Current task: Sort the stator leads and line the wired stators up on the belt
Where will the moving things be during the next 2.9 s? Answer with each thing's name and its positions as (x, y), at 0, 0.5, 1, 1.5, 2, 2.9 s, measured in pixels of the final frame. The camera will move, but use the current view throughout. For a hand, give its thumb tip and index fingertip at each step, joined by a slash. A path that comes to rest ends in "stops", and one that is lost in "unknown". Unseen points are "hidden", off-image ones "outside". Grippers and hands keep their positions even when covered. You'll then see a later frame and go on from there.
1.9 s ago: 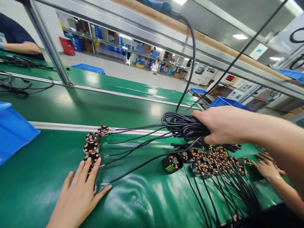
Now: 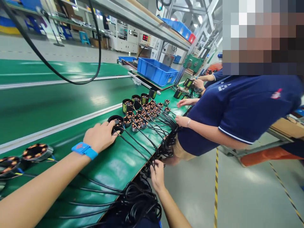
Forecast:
pair of black motor housings with cables: (115, 125) (110, 125) (141, 96) (169, 85) (154, 82) (161, 90)
left hand: (118, 130)/(115, 124) (111, 125)/(104, 125) (148, 91)/(141, 88) (161, 89)/(157, 87) (153, 84)/(149, 81) (155, 96)/(153, 87)
right hand: (151, 166)/(148, 167) (153, 181)/(156, 191) unknown

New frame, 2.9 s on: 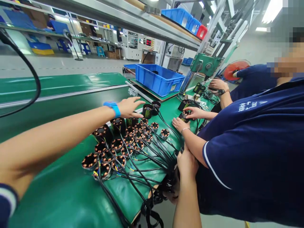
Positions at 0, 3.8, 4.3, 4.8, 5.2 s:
pair of black motor housings with cables: (151, 110) (113, 147) hidden hidden hidden
left hand: (144, 116)/(145, 102) outside/(39, 202) outside outside outside

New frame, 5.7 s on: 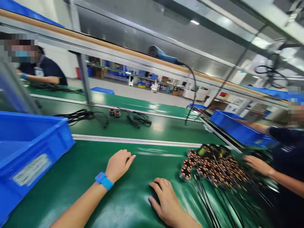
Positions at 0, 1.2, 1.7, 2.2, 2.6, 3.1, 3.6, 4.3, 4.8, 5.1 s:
pair of wired stators: (115, 113) (125, 114) (128, 117) (124, 165) (123, 169) stops
pair of wired stators: hidden hidden hidden (60, 108) (60, 108) (60, 108) (60, 108) (75, 112) (92, 117) (105, 122)
left hand: (135, 155)/(128, 163) (128, 119)/(125, 115) (132, 119)/(125, 121) (121, 174)/(126, 172) (106, 148)/(104, 151) unknown
right hand: (151, 202)/(149, 188) (150, 122)/(151, 122) (155, 128)/(155, 126) (187, 151)/(179, 149) (134, 133)/(136, 127) unknown

